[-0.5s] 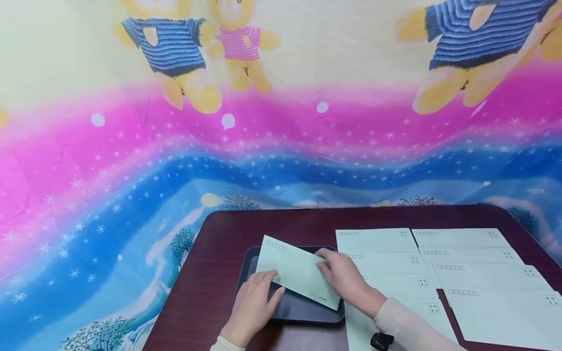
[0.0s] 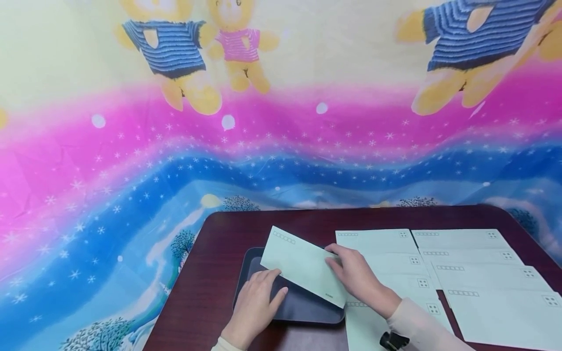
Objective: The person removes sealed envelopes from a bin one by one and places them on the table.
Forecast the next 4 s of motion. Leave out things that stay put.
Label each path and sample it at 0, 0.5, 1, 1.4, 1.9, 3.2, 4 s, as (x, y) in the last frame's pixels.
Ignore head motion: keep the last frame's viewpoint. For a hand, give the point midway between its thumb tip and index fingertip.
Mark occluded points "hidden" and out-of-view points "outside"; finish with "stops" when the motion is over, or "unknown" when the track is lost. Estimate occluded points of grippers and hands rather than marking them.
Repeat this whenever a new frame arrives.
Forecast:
pale green envelope: (306, 265) (314, 262) (325, 264) (336, 266) (345, 271) (390, 285) (422, 300)
left hand: (286, 281) (292, 281) (299, 285) (308, 290) (314, 291) (328, 294) (340, 301)
right hand: (326, 257) (335, 254) (350, 255) (361, 258) (372, 263) (421, 275) (450, 288)

